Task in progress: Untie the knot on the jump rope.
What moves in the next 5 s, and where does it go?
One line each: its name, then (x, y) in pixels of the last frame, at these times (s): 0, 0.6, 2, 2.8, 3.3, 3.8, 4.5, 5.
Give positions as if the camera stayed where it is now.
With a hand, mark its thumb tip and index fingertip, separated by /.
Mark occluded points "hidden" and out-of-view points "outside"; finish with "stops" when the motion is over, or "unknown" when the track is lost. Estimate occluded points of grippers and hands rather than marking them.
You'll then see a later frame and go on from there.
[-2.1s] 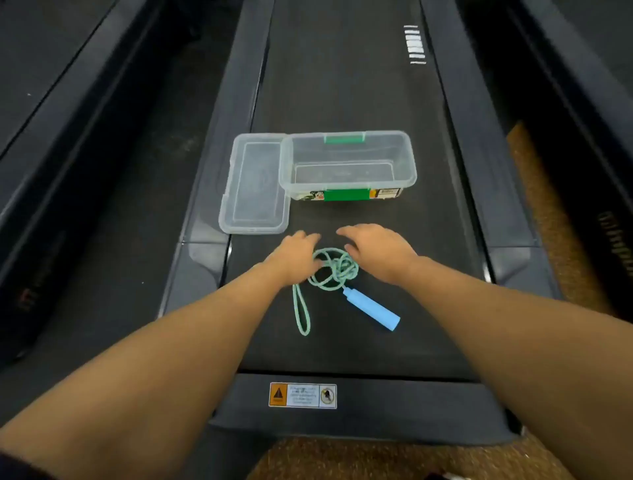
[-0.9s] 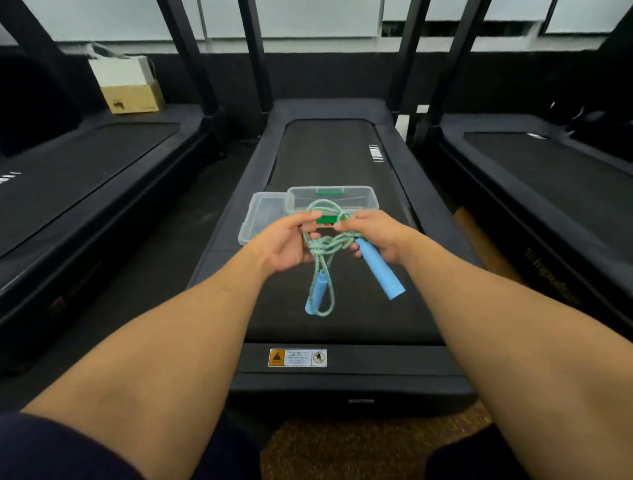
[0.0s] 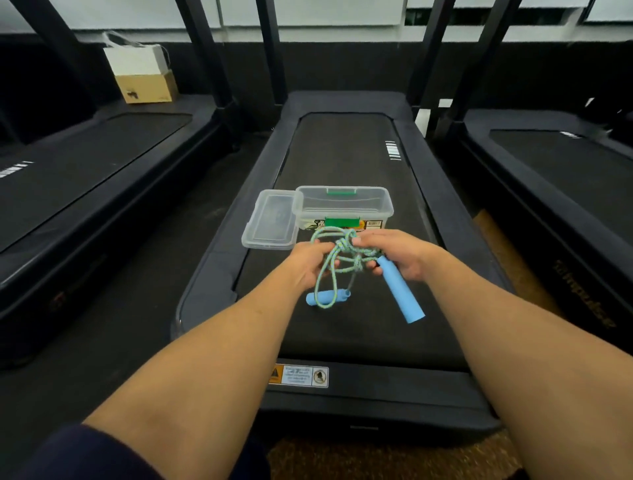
green jump rope with blue handles: (344, 253) (352, 268) (362, 234) (371, 240) (365, 253) (354, 259) (352, 270) (355, 268)
left hand: (336, 250)/(335, 246) (325, 251)/(337, 254) (303, 219)/(303, 215) (341, 218)/(340, 215) (360, 252)/(366, 250) (342, 247)/(352, 239) (335, 257)/(340, 254) (330, 272)/(337, 264)
right hand: (350, 245)/(347, 245) (361, 247)/(365, 249) (379, 236)/(381, 249) (375, 236)/(363, 240) (360, 236)/(355, 237) (353, 258)/(351, 246) (352, 258)/(357, 261) (359, 246)/(356, 255)

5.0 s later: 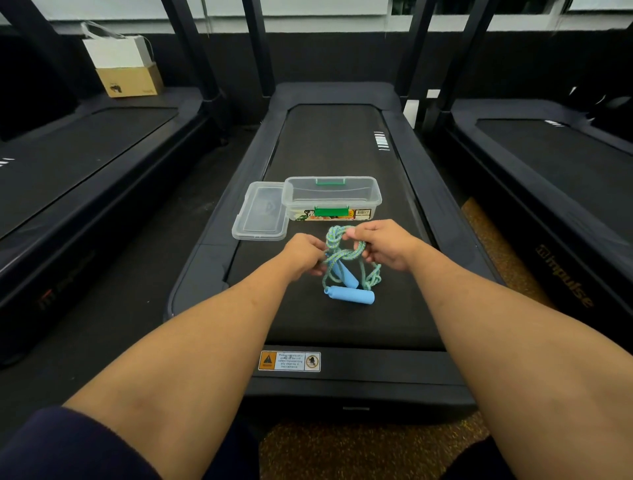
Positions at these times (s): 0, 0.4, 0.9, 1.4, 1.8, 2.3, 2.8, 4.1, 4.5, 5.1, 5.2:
green jump rope with blue handles: (344, 254) (342, 244) (358, 251) (361, 164) (371, 206) (360, 267) (360, 281) (325, 224) (323, 229) (314, 158) (305, 157)
left hand: (320, 260)/(326, 252) (325, 259)/(320, 242) (321, 197)/(330, 207) (231, 101)/(248, 109) (275, 135)/(286, 145) (329, 212)/(332, 221) (340, 234)/(336, 245) (242, 136)/(254, 134) (230, 134)/(240, 128) (246, 138)/(255, 138) (252, 141)/(262, 143)
right hand: (347, 233)/(344, 241) (359, 211)/(349, 214) (358, 211)/(354, 216) (361, 177)/(355, 177) (368, 220)/(365, 221) (347, 224)/(342, 217) (345, 246)/(349, 239) (389, 308)/(381, 308) (382, 294)/(388, 297) (385, 52)/(390, 52) (380, 40)/(382, 45)

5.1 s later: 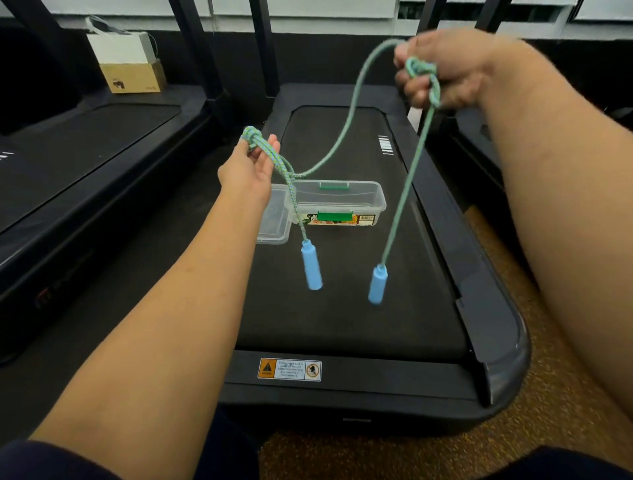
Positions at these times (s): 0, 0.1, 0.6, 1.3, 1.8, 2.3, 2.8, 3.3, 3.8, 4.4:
green jump rope with blue handles: (321, 163) (312, 162) (322, 256) (328, 241) (322, 240) (341, 228) (326, 232) (335, 231) (331, 229) (334, 224)
left hand: (252, 141)/(261, 141) (258, 144)/(268, 146) (302, 208)/(304, 214) (313, 220)/(313, 226) (302, 198)/(305, 203) (301, 175)/(310, 175) (302, 179)/(308, 179) (321, 185)/(325, 187) (314, 193)/(321, 197) (311, 193)/(316, 191)
right hand: (398, 58)/(404, 58) (393, 45)/(396, 50) (364, 248)/(363, 249) (379, 215)/(358, 205) (371, 222)/(354, 220) (376, 231)/(364, 221) (362, 192)/(357, 182) (333, 193)/(331, 184) (334, 195)/(340, 195) (357, 166)/(353, 182)

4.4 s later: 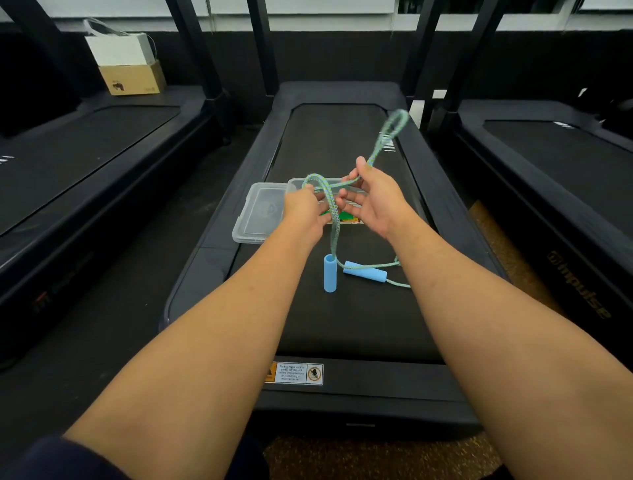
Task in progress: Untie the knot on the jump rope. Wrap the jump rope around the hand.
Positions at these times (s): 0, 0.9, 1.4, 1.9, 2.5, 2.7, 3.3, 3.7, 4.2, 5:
green jump rope with blue handles: (334, 223) (367, 181) (341, 225) (337, 249) (341, 251) (342, 256) (340, 237) (324, 227) stops
left hand: (309, 190)/(315, 189) (238, 189)/(240, 191) (339, 168)/(349, 192) (321, 199)/(330, 209) (313, 212)/(320, 221) (308, 216)/(315, 223) (344, 224)/(340, 208) (318, 194)/(324, 198) (309, 194)/(314, 196) (316, 188)/(322, 185)
right hand: (356, 161)/(352, 178) (374, 175)/(371, 190) (325, 174)/(315, 176) (355, 222)/(351, 225) (412, 276)/(400, 255) (410, 273)/(404, 266) (359, 219)/(358, 218) (338, 199)/(339, 198) (338, 199)/(341, 193) (327, 191)/(324, 203)

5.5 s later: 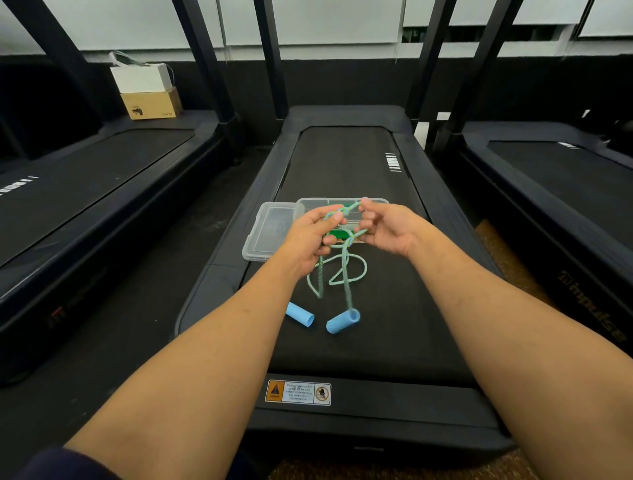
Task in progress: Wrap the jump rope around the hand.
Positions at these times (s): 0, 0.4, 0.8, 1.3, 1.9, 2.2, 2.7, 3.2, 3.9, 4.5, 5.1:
green jump rope with blue handles: (341, 255) (336, 257) (336, 253) (347, 247) (337, 251) (338, 249) (340, 249) (338, 249) (323, 250) (330, 253) (331, 252)
left hand: (340, 217)/(341, 211) (337, 220)/(340, 214) (339, 231)/(343, 233) (343, 231)/(346, 235) (325, 228)/(334, 229) (327, 234)/(335, 229) (332, 234)/(340, 222) (323, 230)/(331, 227) (305, 227)/(311, 226) (313, 242)/(325, 239) (321, 232)/(331, 228)
right hand: (359, 204)/(364, 207) (344, 251)/(349, 252) (351, 236)/(345, 236) (367, 211)/(368, 220) (344, 253)/(344, 255) (345, 246)/(340, 253) (342, 241)/(343, 248) (345, 240)/(345, 245) (401, 266)/(400, 267) (395, 237)/(400, 226) (341, 245)/(346, 250)

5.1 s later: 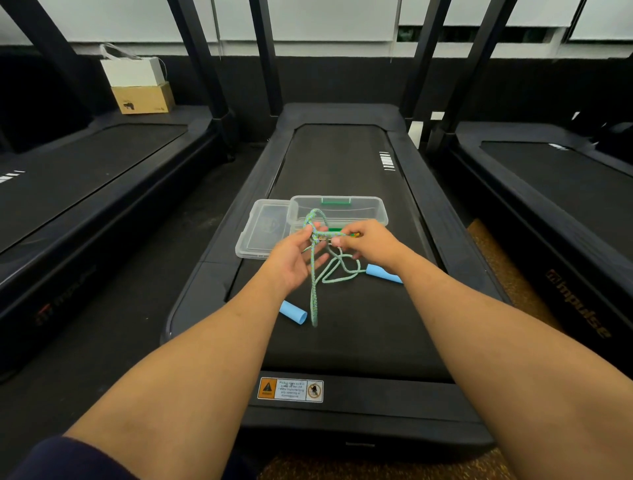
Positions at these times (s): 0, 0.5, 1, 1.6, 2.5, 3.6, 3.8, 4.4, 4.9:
green jump rope with blue handles: (324, 249) (328, 252) (336, 260) (339, 262) (350, 264) (331, 268) (332, 269) (329, 261) (326, 263)
left hand: (314, 230)/(324, 226) (324, 237)/(331, 235) (338, 244)/(341, 235) (339, 242)/(341, 243) (342, 241)/(350, 243) (325, 228)/(325, 237) (318, 231)/(321, 238) (312, 226)/(316, 234) (313, 224)/(321, 229)
right hand: (334, 243)/(339, 248) (345, 222)/(340, 243) (341, 230)/(347, 220) (348, 240)/(341, 231) (353, 232)/(347, 227) (377, 293)/(367, 274) (370, 296)/(374, 289) (342, 245)/(345, 239) (325, 238)/(313, 242)

